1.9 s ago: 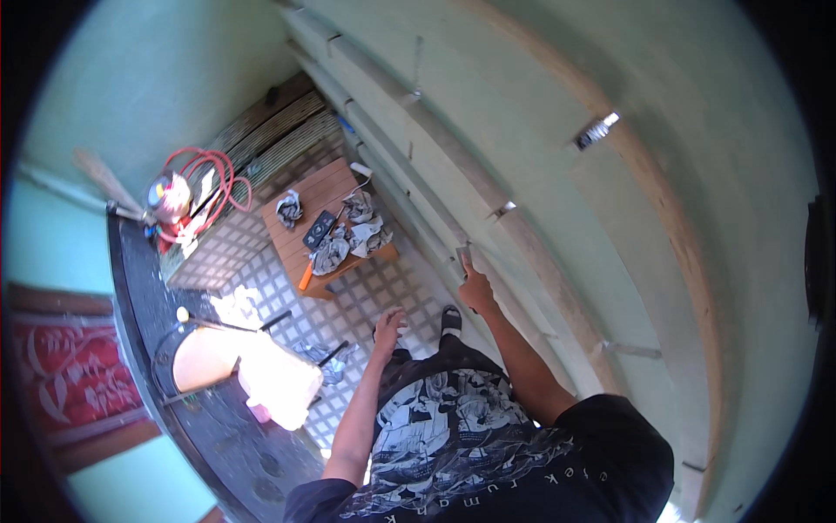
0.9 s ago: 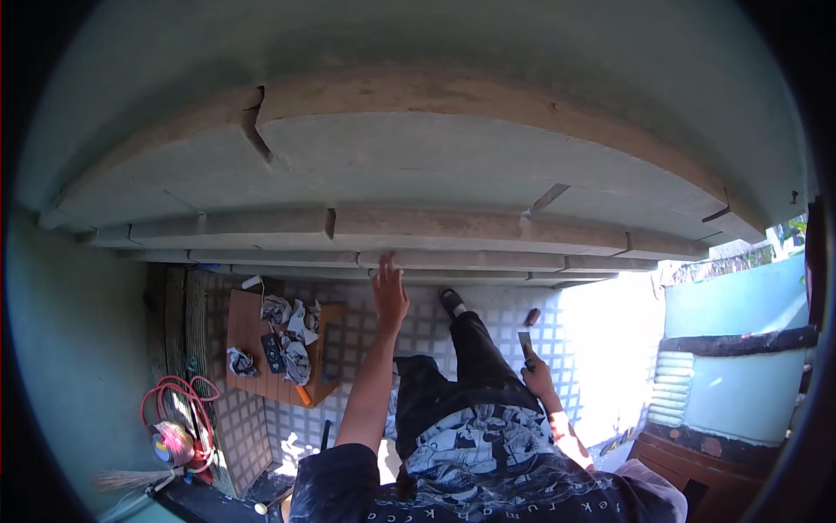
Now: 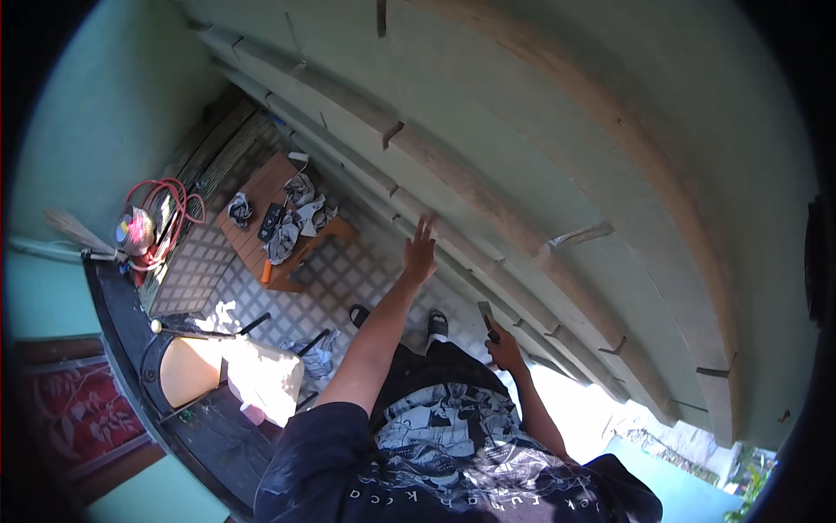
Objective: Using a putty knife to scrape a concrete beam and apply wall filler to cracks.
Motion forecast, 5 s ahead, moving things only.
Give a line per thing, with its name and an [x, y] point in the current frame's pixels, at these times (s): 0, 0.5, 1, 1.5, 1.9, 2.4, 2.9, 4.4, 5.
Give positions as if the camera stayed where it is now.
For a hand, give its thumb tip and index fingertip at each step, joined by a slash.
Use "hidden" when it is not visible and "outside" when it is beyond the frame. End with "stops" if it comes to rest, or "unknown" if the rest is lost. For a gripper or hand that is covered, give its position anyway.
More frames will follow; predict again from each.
putty knife with black and yellow handle: [490, 323] [488, 334] [462, 350] [385, 370] [379, 379] [288, 365] [319, 356] [344, 285] [360, 285]
reddish-brown sandpaper strip: [252, 414] [252, 414] [252, 414] [252, 414] [248, 395] [310, 394] [344, 363] [373, 290] [389, 274]
left hand: [423, 256]/[427, 245] [426, 267]/[421, 257] [308, 369]/[299, 364] [257, 406]/[240, 403] [261, 407]/[259, 411] [283, 386]/[280, 377] [308, 339]/[320, 354] [366, 301]/[344, 293] [378, 298]/[361, 298]
right hand: [487, 345]/[488, 316] [488, 346]/[480, 318] [456, 357]/[448, 347] [392, 383]/[389, 377] [384, 392]/[382, 386] [299, 384]/[293, 358] [372, 322]/[374, 326] [400, 284]/[394, 296] [386, 255]/[386, 242]

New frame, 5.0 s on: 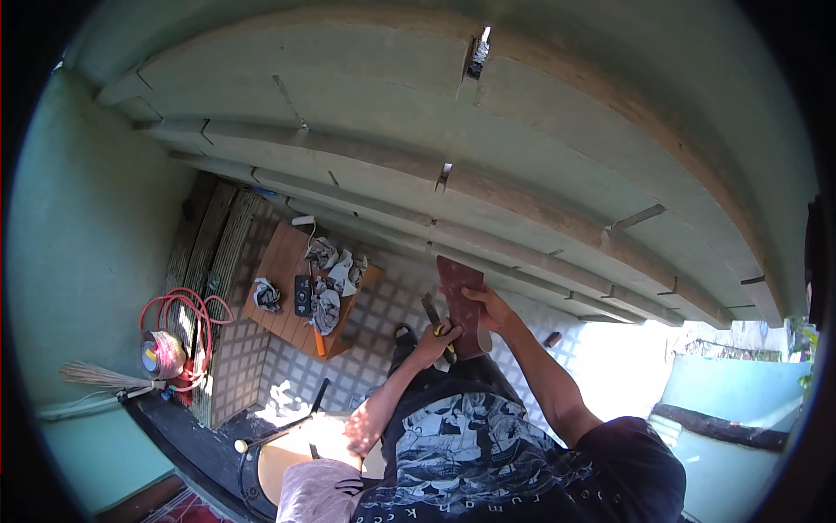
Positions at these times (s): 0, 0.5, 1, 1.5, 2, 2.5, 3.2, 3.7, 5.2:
putty knife with black and yellow handle: [438, 326] [431, 323] [401, 344] [408, 338] [438, 349] [436, 354] [403, 354] [394, 340] [449, 328]
reddish-brown sandpaper strip: [464, 306] [462, 289] [483, 257] [526, 280] [592, 316] [520, 291] [500, 287] [482, 275] [486, 299]
left hand: [459, 330]/[443, 337] [446, 317]/[438, 329] [419, 333]/[422, 331] [434, 333]/[432, 328] [458, 339]/[456, 335] [452, 344]/[449, 340] [420, 343]/[416, 346] [415, 329]/[412, 328] [468, 334]/[461, 328]
right hand: [464, 292]/[452, 278] [458, 259]/[453, 241] [433, 245]/[438, 230] [503, 268]/[507, 252] [592, 302]/[590, 283] [520, 282]/[522, 266] [475, 281]/[473, 261] [462, 256]/[465, 237] [521, 294]/[528, 269]

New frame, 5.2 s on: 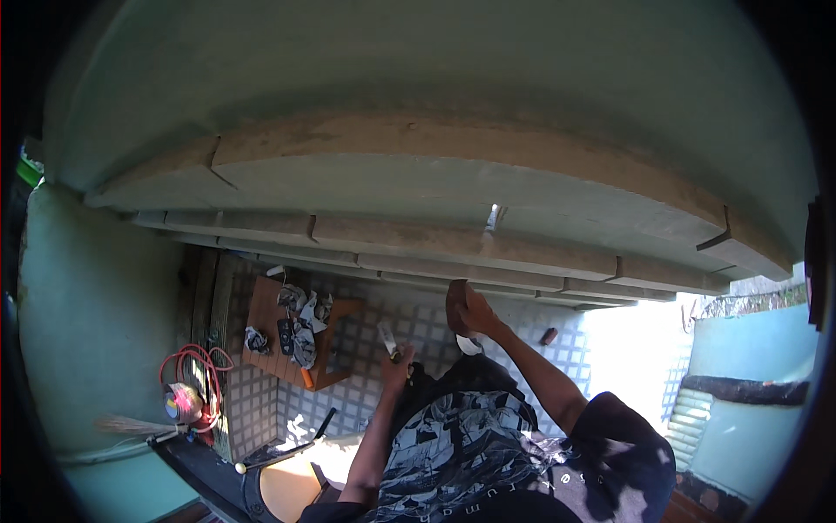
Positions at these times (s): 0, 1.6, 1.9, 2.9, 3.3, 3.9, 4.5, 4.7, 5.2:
putty knife with black and yellow handle: [393, 350] [338, 412] [324, 395] [357, 366] [416, 335] [437, 318] [359, 339] [350, 350] [328, 353]
reddish-brown sandpaper strip: [458, 311] [433, 277] [521, 296] [568, 325] [525, 317] [471, 313] [427, 291] [414, 273] [407, 277]
left hand: [412, 354]/[407, 348] [347, 401]/[342, 398] [332, 388]/[328, 384] [374, 368]/[367, 359] [435, 346]/[433, 331] [460, 321]/[453, 321] [377, 336]/[379, 336] [363, 346]/[365, 347] [340, 352]/[342, 353]
right hand: [460, 306]/[463, 280] [401, 275]/[391, 263] [509, 290]/[506, 277] [575, 308]/[578, 301] [541, 301]/[541, 294] [470, 321]/[497, 287] [406, 290]/[398, 269] [391, 273]/[380, 253] [372, 268]/[370, 258]

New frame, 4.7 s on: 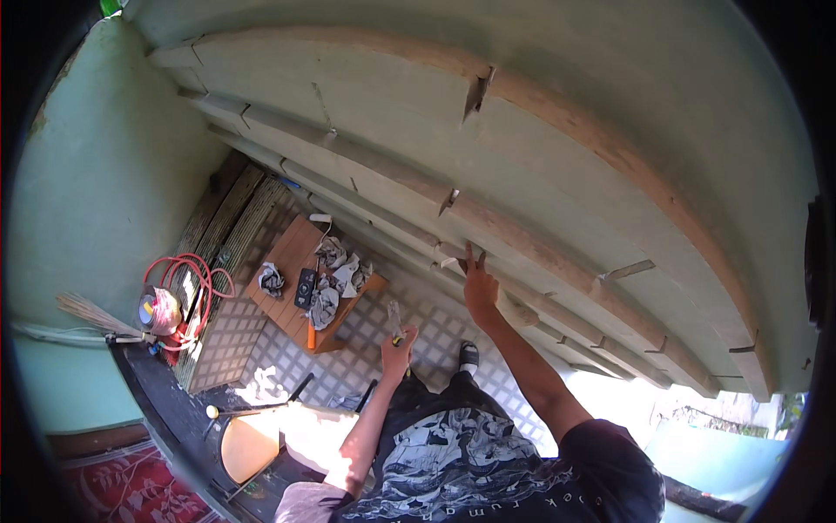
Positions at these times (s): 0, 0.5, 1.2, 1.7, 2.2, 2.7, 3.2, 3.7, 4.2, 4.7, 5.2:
putty knife with black and yellow handle: [397, 332] [369, 327] [382, 322] [394, 330] [407, 333] [436, 337] [446, 343] [442, 346] [432, 335] [402, 322] [391, 318]
reddish-brown sandpaper strip: [491, 282] [476, 282] [493, 303] [517, 320] [550, 329] [566, 366] [591, 373] [586, 378] [564, 355] [546, 337] [537, 364]
left hand: [414, 333]/[414, 334] [383, 330]/[384, 332] [397, 326]/[396, 328] [411, 332]/[408, 335] [425, 336]/[421, 337] [453, 343]/[447, 344] [463, 350]/[459, 351] [457, 352]/[454, 353] [443, 345]/[441, 345] [415, 333]/[415, 334] [409, 328]/[409, 328]
right hand: [469, 273]/[467, 250] [445, 259]/[447, 249] [469, 287]/[474, 276] [489, 298]/[492, 298] [527, 309]/[527, 308] [551, 344]/[548, 340] [591, 352]/[588, 343] [585, 350]/[586, 341] [552, 322]/[554, 321] [533, 329]/[534, 329] [525, 327]/[529, 321]

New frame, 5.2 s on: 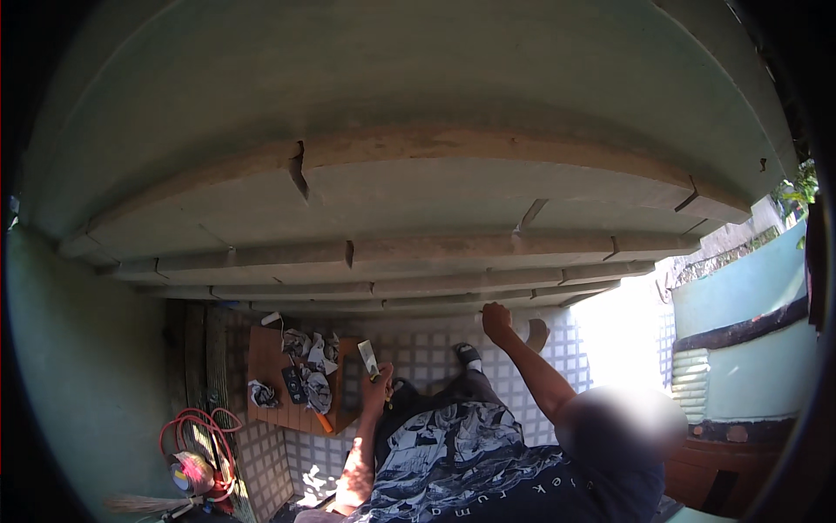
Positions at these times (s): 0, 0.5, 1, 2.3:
putty knife with black and yellow handle: [372, 369] [387, 361] [392, 364] [375, 378]
reddish-brown sandpaper strip: [522, 329] [522, 331] [506, 329] [471, 314]
left hand: [391, 368]/[392, 368] [404, 364]/[404, 365] [410, 363]/[410, 364] [397, 378]/[393, 374]
right hand: [492, 307]/[493, 300] [486, 307]/[488, 297] [475, 311]/[477, 301] [451, 320]/[450, 301]

